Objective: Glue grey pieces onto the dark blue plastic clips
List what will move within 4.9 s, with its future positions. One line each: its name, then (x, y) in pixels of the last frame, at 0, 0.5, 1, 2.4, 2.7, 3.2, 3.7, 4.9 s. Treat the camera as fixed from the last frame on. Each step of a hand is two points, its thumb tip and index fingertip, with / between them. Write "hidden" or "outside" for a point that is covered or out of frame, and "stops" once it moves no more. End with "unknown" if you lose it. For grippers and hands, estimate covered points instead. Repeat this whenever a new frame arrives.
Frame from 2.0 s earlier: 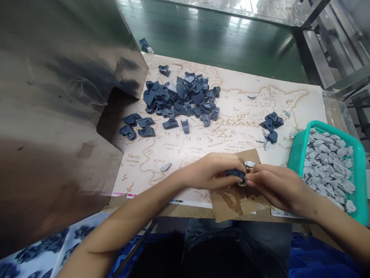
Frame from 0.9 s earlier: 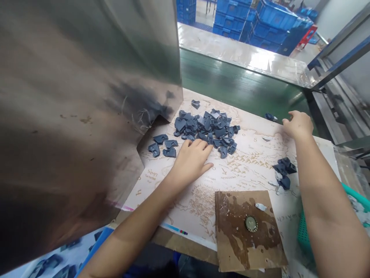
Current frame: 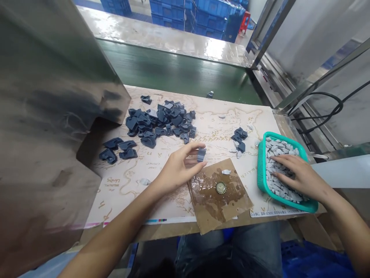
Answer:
dark blue plastic clip: (201, 155) (200, 155) (200, 156) (206, 160) stops
small grey piece: hidden (282, 160) (232, 184) (237, 171) (227, 165) (221, 162) (219, 164) (234, 159)
left hand: (204, 162)/(205, 148) (205, 158)/(206, 148) (206, 162)/(201, 150) (210, 161)/(202, 159) (213, 167)/(209, 154) (214, 171)/(211, 160) (214, 169)/(212, 163) (212, 164)/(213, 158)
right hand: (275, 170)/(269, 160) (279, 162)/(280, 159) (234, 184)/(229, 186) (236, 171)/(235, 170) (227, 164)/(229, 164) (221, 162)/(225, 165) (219, 164)/(225, 170) (232, 162)/(231, 155)

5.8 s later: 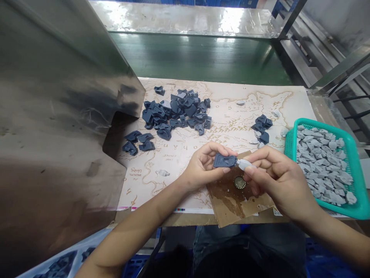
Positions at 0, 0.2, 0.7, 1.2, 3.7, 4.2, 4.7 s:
dark blue plastic clip: (225, 161) (225, 162) (228, 165) (222, 155) (250, 115) stops
small grey piece: (244, 164) (242, 165) (243, 166) (247, 165) hidden (288, 189) (252, 176)
dark blue plastic clip: hidden hidden hidden hidden (202, 114) (229, 167) (233, 173)
left hand: (234, 170)/(226, 157) (234, 170)/(225, 158) (234, 173)/(234, 165) (230, 163)/(224, 150) (209, 117)/(209, 108) (239, 178)/(239, 164) (244, 183)/(243, 172)
right hand: (240, 164)/(244, 166) (237, 165)/(244, 168) (237, 166)/(244, 173) (246, 163)/(246, 168) unknown

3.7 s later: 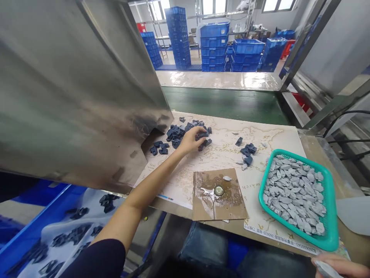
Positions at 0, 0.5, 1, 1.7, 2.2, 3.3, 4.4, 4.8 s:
small grey piece: hidden (224, 175) (206, 164) (208, 162) (231, 108) (218, 114) stops
dark blue plastic clip: (201, 136) (204, 167) (201, 166) (202, 165) (228, 109) (215, 112) stops
dark blue plastic clip: hidden hidden hidden hidden hidden (196, 143) (201, 149) (202, 153)
small grey piece: hidden hidden hidden hidden hidden hidden (258, 173) (224, 170)
left hand: (205, 138)/(206, 132) (207, 173)/(209, 164) (207, 174)/(208, 166) (209, 170)/(211, 163) (199, 146)/(203, 137) (198, 146)/(199, 143) (206, 156)/(206, 149) (208, 161)/(208, 157)

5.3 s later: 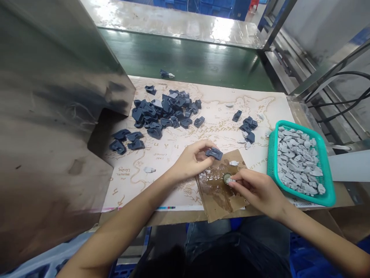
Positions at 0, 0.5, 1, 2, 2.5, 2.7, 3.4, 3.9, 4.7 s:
dark blue plastic clip: (214, 154) (217, 156) (213, 150) (219, 156) (211, 108) (218, 76) (227, 71) stops
small grey piece: (230, 181) (231, 176) (243, 160) (231, 158) (220, 106) (223, 71) (234, 73) stops
dark blue plastic clip: (199, 122) (199, 122) (199, 122) (199, 122) (199, 122) (199, 122) (199, 122) (196, 121) (207, 122)
left hand: (215, 159)/(218, 153) (218, 162)/(221, 155) (215, 157)/(220, 148) (227, 163)/(226, 155) (200, 135)/(199, 122) (184, 128)/(184, 112) (202, 135)/(208, 122) (196, 125)/(200, 115) (208, 127)/(208, 120)
right hand: (230, 180)/(233, 189) (232, 175)/(235, 183) (245, 155)/(249, 165) (233, 158)/(236, 162) (224, 104)/(229, 111) (228, 74)/(228, 77) (295, 140)/(297, 145) (287, 153)/(278, 152) (270, 172)/(262, 171)

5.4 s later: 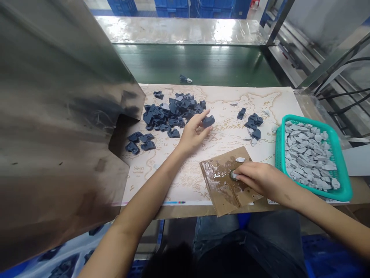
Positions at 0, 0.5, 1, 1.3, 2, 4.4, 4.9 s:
dark blue plastic clip: (208, 121) (217, 129) (216, 130) (216, 129) (216, 132) (208, 68) (208, 68)
small grey piece: (235, 176) (253, 145) (230, 133) (230, 131) (225, 133) (204, 72) (204, 72)
left hand: (214, 127)/(211, 111) (220, 131)/(218, 127) (219, 136)/(220, 127) (222, 138)/(220, 124) (223, 136)/(221, 130) (198, 115)/(199, 112) (206, 122)/(208, 116)
right hand: (235, 174)/(236, 180) (255, 148)/(251, 145) (231, 137)/(231, 135) (233, 134)/(234, 132) (230, 134)/(232, 137) unknown

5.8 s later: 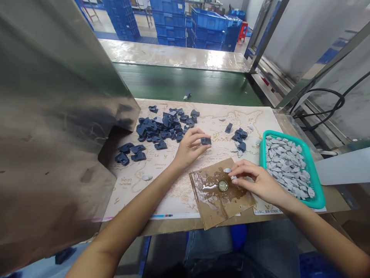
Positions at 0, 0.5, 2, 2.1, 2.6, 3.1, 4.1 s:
dark blue plastic clip: (206, 141) (201, 142) (215, 157) (215, 156) (217, 153) (215, 155) (217, 105)
small grey piece: (234, 178) (227, 186) (225, 157) (225, 154) (228, 153) (225, 154) (223, 104)
left hand: (211, 146)/(210, 139) (206, 141)/(208, 143) (217, 163)/(221, 158) (217, 162)/(221, 156) (214, 153)/(219, 150) (216, 158)/(221, 154) (192, 135)/(191, 123)
right hand: (231, 179)/(229, 179) (225, 183)/(229, 186) (224, 146)/(233, 161) (225, 144)/(233, 159) (227, 141)/(233, 158) (226, 143)/(232, 161) (224, 100)/(225, 109)

